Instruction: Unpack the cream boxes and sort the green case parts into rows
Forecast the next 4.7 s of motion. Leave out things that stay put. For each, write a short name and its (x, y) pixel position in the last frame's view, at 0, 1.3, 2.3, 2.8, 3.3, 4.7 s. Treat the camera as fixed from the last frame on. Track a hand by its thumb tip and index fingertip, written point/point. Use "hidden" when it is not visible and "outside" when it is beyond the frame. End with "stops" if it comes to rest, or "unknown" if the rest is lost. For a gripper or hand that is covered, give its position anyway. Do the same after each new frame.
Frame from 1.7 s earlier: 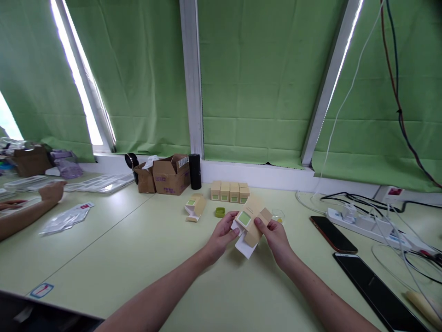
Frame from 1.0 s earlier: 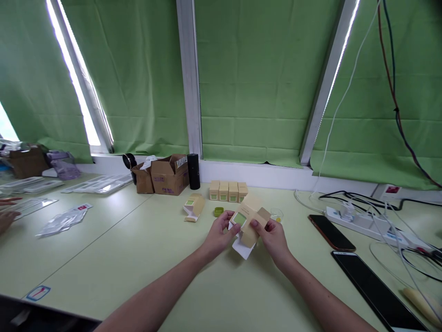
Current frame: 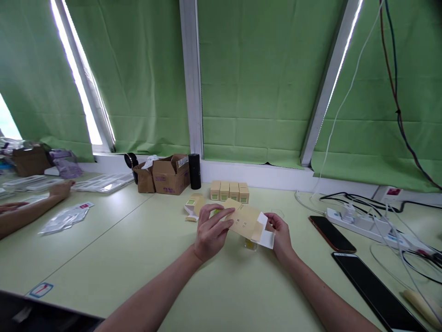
flattened cream box: (246, 221) (207, 208) stops
green case lid: (250, 243) (250, 243) (250, 243) (250, 243) (247, 222) (249, 219)
clear plastic case base: (251, 247) (251, 247) (251, 247) (251, 247) (247, 229) (253, 223)
left hand: (230, 223)/(232, 226) (202, 204)/(196, 200) (208, 206)/(205, 199) (249, 245)/(255, 225) (248, 230)/(246, 222) (250, 224)/(247, 213)
right hand: (262, 218)/(261, 218) (263, 217)/(259, 219) (261, 217)/(258, 220) (258, 221)/(258, 224) (254, 224)/(251, 224) (255, 225)/(255, 214)

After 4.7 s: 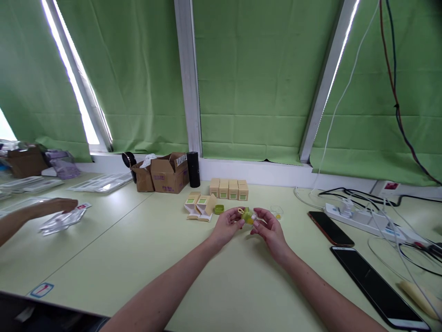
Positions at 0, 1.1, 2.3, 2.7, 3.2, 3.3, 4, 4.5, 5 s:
green case lid: (247, 216) (246, 221) (230, 209) (230, 209) (231, 210) (231, 210) (230, 209) (237, 217) (246, 218)
clear plastic case base: (252, 219) (252, 224) (257, 219) (282, 199) (287, 212) stops
pale pink insert: hidden hidden (236, 210) (236, 210) (236, 211) (236, 211) (236, 210) (242, 218) (252, 218)
left hand: (249, 221)/(247, 210) (241, 216)/(242, 217) (230, 202)/(226, 208) (229, 202)/(225, 208) (229, 204)/(226, 209) (230, 204)/(226, 209) (229, 205)/(227, 211) (236, 214)/(232, 219) (235, 206)/(234, 222)
right hand: (254, 221)/(255, 211) (246, 228)/(249, 214) (254, 225)/(256, 211) (280, 204)/(283, 193) (292, 217)/(286, 207) (292, 217)/(286, 207) (273, 205)/(269, 195) (251, 228)/(242, 214) (253, 224)/(249, 215)

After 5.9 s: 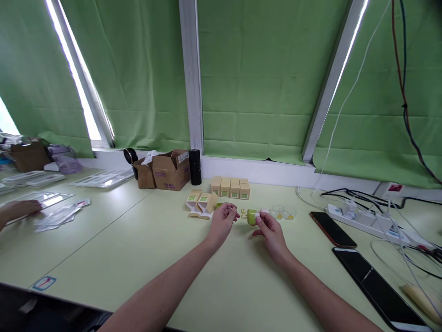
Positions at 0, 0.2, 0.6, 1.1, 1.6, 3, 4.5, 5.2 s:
pale pink insert: (258, 218) (254, 218) (250, 220) (249, 221) (250, 222) (248, 220) (253, 217) (255, 215)
left hand: (238, 208)/(237, 210) (239, 210)/(238, 205) (246, 217)/(246, 209) (247, 218)/(247, 212) (248, 221)/(250, 216) (244, 218)/(250, 217) (248, 224)/(250, 213) (245, 219)/(246, 211)
right hand: (256, 216)/(253, 215) (253, 218)/(251, 215) (253, 224)/(248, 214) (251, 227)/(251, 210) (252, 227)/(247, 214) (252, 224)/(245, 214) (254, 220)/(250, 214) (258, 214)/(255, 210)

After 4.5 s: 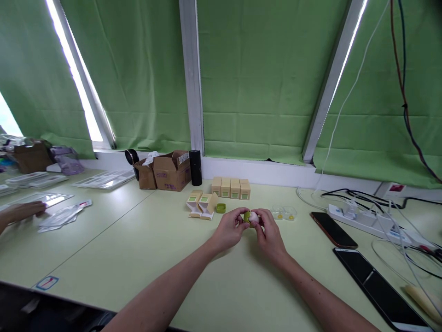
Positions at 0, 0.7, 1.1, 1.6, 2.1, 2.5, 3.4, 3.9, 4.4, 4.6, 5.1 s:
green case lid: (247, 218) (247, 217) (239, 209) (238, 207) (238, 208) (237, 207) (237, 206) (237, 207) (237, 207) (238, 208) (243, 208)
pale pink insert: (253, 218) (256, 215) (267, 210) (266, 210) (265, 213) (271, 198) (266, 208) (264, 212) (264, 212) (264, 212) hidden
left hand: (248, 224)/(250, 213) (245, 220)/(247, 211) (237, 212)/(236, 202) (235, 209)/(234, 200) (236, 209)/(234, 200) (235, 209)/(233, 200) (234, 210)/(233, 200) (235, 210)/(233, 200) (235, 211)/(235, 201) (237, 212)/(235, 201) (244, 211)/(240, 206)
right hand: (254, 221)/(251, 215) (258, 214)/(256, 210) (272, 208)/(266, 208) (271, 208)/(265, 205) (262, 216)/(266, 204) (268, 202)/(272, 194) (262, 216)/(252, 205) (270, 216)/(264, 209) (271, 216)/(264, 207) (271, 215)/(263, 206) (248, 222)/(250, 207)

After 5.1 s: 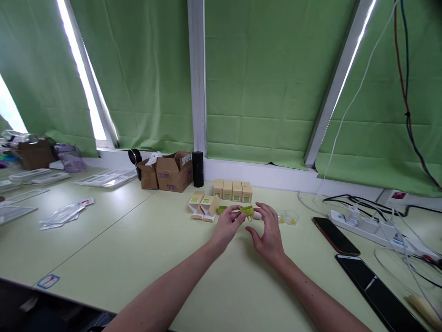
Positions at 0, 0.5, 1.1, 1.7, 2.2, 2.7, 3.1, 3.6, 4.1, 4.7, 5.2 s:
green case lid: (247, 211) (255, 218) (256, 221) (257, 222) (256, 223) (255, 225) (255, 226) (255, 221) (253, 222) (252, 223) (252, 226)
left hand: (247, 214)/(243, 209) (254, 218)/(256, 223) (249, 222)/(250, 214) (249, 224)/(252, 220) (248, 223)/(250, 221) (249, 224)/(250, 224) (249, 225)/(250, 225) (250, 224)/(249, 214) (251, 229)/(252, 213) (249, 229)/(252, 216) (250, 231)/(257, 219)
right hand: (251, 225)/(254, 211) (254, 225)/(259, 214) (256, 227)/(259, 216) (256, 229)/(257, 216) (255, 230)/(256, 216) (254, 231)/(255, 218) (254, 233)/(254, 219) (254, 228)/(252, 214) (256, 229)/(255, 215) (259, 227)/(253, 219) (260, 227)/(251, 225)

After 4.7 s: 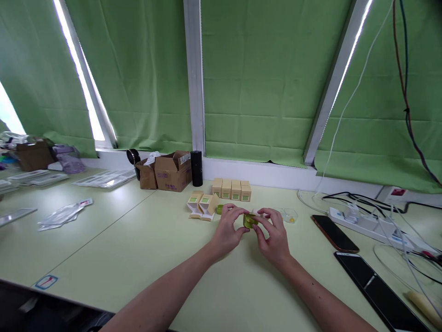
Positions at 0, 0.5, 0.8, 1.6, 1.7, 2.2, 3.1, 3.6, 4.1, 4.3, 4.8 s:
green case lid: (250, 221) (250, 225) (250, 226) (250, 225) (250, 224) (249, 223) (249, 220) (237, 210) (234, 206) stops
small yellow clip: hidden hidden hidden hidden hidden hidden hidden hidden (265, 208) (262, 209) (255, 211)
left hand: (247, 227)/(250, 215) (249, 229)/(255, 218) (249, 229)/(255, 220) (247, 228)/(254, 218) (247, 227)/(254, 218) (246, 227)/(252, 218) (242, 224)/(249, 214) (235, 217)/(235, 203) (233, 213)/(231, 200) (233, 211)/(228, 200) (232, 210)/(227, 199)
right hand: (257, 225)/(251, 217) (258, 225)/(249, 223) (259, 225)/(250, 225) (259, 224)/(253, 225) (258, 224)/(253, 225) (257, 224)/(253, 226) (258, 224)/(252, 225) (271, 211)/(270, 212) (267, 206)/(264, 209) (258, 206)/(259, 209) (252, 212)/(248, 215)

